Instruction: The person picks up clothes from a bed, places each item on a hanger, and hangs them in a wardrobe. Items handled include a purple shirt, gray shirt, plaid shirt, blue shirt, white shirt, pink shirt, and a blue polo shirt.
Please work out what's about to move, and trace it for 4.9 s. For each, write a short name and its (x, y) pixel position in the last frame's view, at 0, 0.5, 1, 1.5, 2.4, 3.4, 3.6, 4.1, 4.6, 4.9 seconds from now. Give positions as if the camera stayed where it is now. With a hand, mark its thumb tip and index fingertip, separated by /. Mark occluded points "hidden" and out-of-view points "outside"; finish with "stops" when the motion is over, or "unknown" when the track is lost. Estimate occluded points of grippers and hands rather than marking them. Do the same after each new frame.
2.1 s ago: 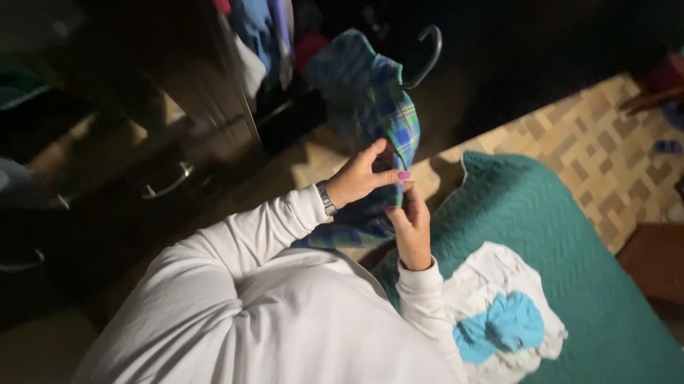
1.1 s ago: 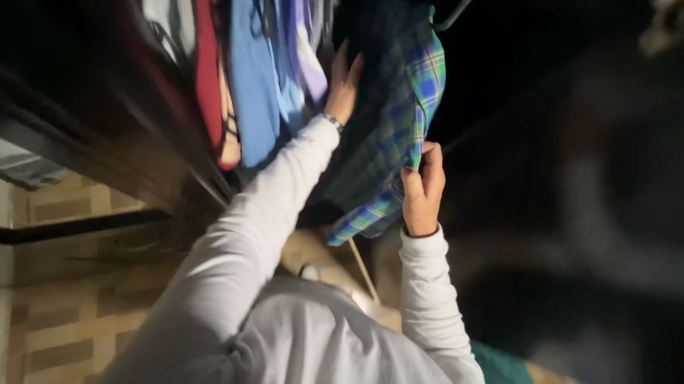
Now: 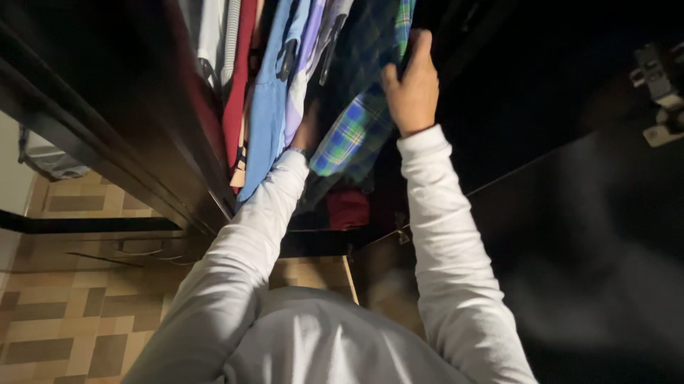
blue-green plaid shirt: (361, 101) (375, 149) (375, 149) hidden hidden hidden hidden hidden hidden hidden
left hand: (316, 102)/(311, 92) (371, 233)/(354, 212) outside outside outside outside outside outside outside outside
right hand: (391, 66)/(412, 34) (381, 273)/(388, 249) outside outside outside outside outside outside outside outside

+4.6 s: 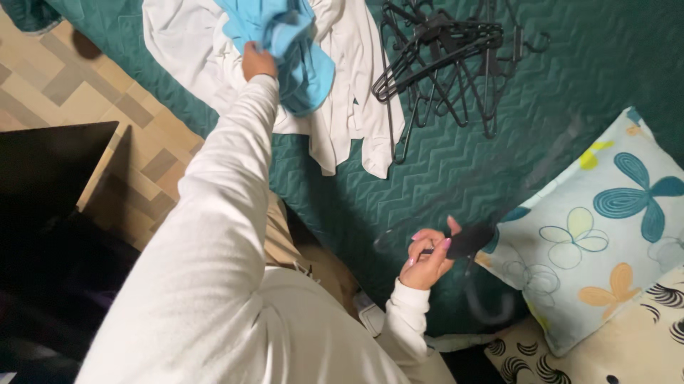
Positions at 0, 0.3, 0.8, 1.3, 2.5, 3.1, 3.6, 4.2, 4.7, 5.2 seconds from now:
light blue shirt: (283, 48) (265, 46) (176, 184) (217, 218) (451, 299) (293, 288) (222, 317) (243, 315) (226, 330) (189, 324)
black plastic hanger: (470, 239) (438, 226) (331, 284) (308, 278) (495, 319) (397, 270) (376, 267) (270, 312) (285, 288) (234, 359)
left hand: (270, 36)/(248, 26) outside (142, 105)/(117, 74) (259, 348)/(282, 363) (250, 339)/(263, 359) (220, 327)/(224, 299) outside (239, 316)/(231, 284) (206, 373)/(194, 351) (10, 326)/outside
right hand: (451, 240)/(447, 219) (417, 240)/(424, 217) (336, 312)/(326, 290) (297, 293)/(287, 277) (507, 324)/(451, 301) (440, 276)/(411, 266) (380, 268)/(361, 256) (251, 331)/(248, 288) (267, 302)/(267, 274) (254, 365)/(190, 341)

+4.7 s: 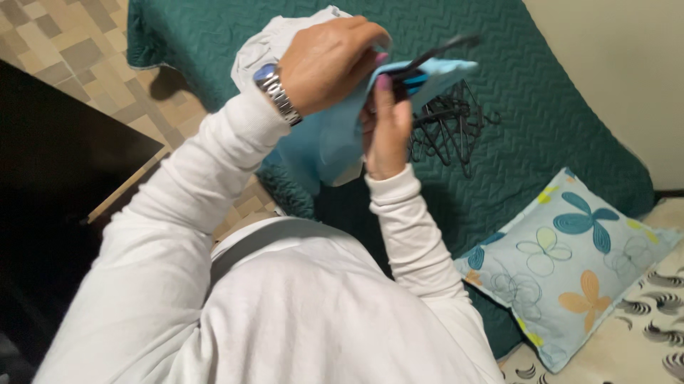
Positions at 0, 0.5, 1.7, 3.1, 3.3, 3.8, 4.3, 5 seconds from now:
light blue shirt: (337, 128) (350, 72) (145, 175) outside outside outside outside outside
black plastic hanger: (393, 80) (418, 14) (75, 161) hidden hidden hidden hidden hidden
left hand: (380, 58)/(377, 46) (230, 71)/(212, 58) outside outside outside outside outside (187, 241)/(172, 221)
right hand: (384, 83)/(379, 81) (421, 25)/(401, 8) (116, 181)/(70, 174) outside outside outside (19, 355)/outside (172, 244)/(153, 229)

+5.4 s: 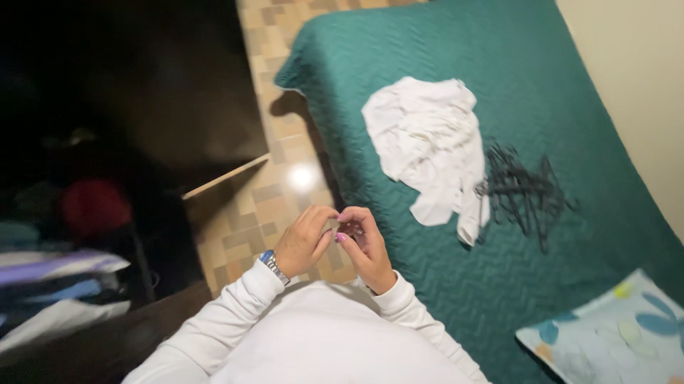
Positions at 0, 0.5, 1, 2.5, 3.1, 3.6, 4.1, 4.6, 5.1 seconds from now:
white sleeveless top: (433, 137) (433, 137) (433, 137) (433, 137) (433, 137) (433, 137) (438, 156) (487, 210) (493, 187)
black plastic hanger: hidden hidden hidden (465, 220) (494, 228) (557, 258) (556, 247) (491, 224) (507, 230)
thin black hanger: hidden hidden hidden (459, 206) (479, 217) (490, 231) stops
left hand: (331, 233)/(336, 215) (430, 266)/(447, 250) (484, 280)/(500, 269) (422, 234)/(415, 223) (451, 252)/(458, 241) (447, 202)/(442, 184) (417, 183)/(410, 174) (452, 248)/(454, 248) (478, 163)/(482, 155)
right hand: (341, 238)/(343, 219) (440, 259)/(446, 246) (511, 275)/(519, 267) (498, 235)/(502, 231) (480, 239)/(492, 234) (529, 247)/(526, 248) (538, 244)/(532, 250) (481, 223)/(473, 218) (480, 245)/(494, 250)

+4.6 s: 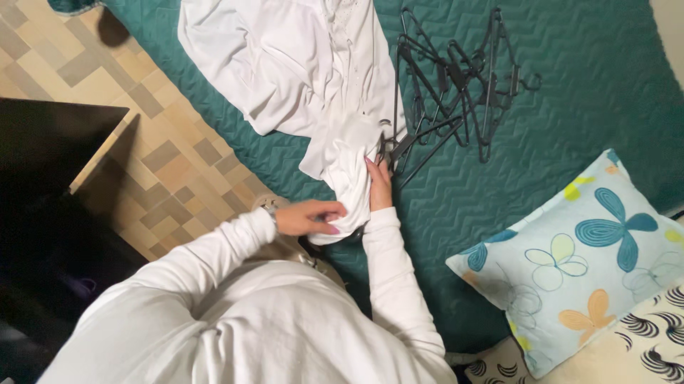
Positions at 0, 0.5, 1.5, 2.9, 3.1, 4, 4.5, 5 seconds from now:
white sleeveless top: (347, 181) (341, 156) (304, 191) (332, 198) (311, 177) (312, 169) (296, 168) (373, 168)
black plastic hanger: (387, 155) (383, 194) (359, 198) (424, 194) (441, 228) (355, 220) (356, 223) (383, 189)
left hand: (331, 220)/(339, 212) (335, 96)/(347, 69) (279, 170)/(285, 145) (325, 134)/(321, 121) (323, 104)/(315, 95) (339, 236)/(345, 235) (302, 103)/(299, 94) (324, 211)/(320, 199)
right hand: (372, 161)/(367, 150) (353, 222)/(371, 222) (339, 204)/(363, 196) (416, 227)/(405, 217) (429, 263)/(413, 265) (352, 214)/(338, 211) (358, 248)/(351, 257) (394, 188)/(378, 187)

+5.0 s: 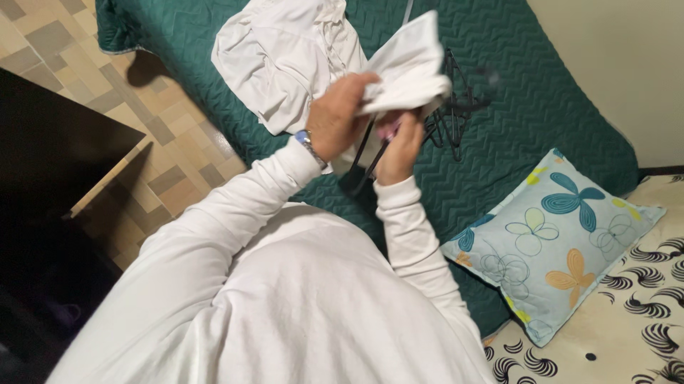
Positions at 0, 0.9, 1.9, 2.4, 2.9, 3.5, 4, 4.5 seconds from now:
white sleeveless top: (401, 75) (423, 65) (333, 71) (268, 117) (170, 215) outside outside outside
black plastic hanger: (401, 112) (454, 65) (362, 38) (304, 39) (146, 106) outside outside outside
left hand: (366, 112)/(374, 79) (372, 141)/(366, 152) (305, 100)/(279, 86) (217, 142)/(205, 151) (133, 270)/(129, 255) outside outside unknown
right hand: (409, 109)/(396, 112) (431, 68)/(454, 51) (349, 58)/(338, 50) (287, 63)/(277, 53) (156, 144)/(147, 144) outside outside outside

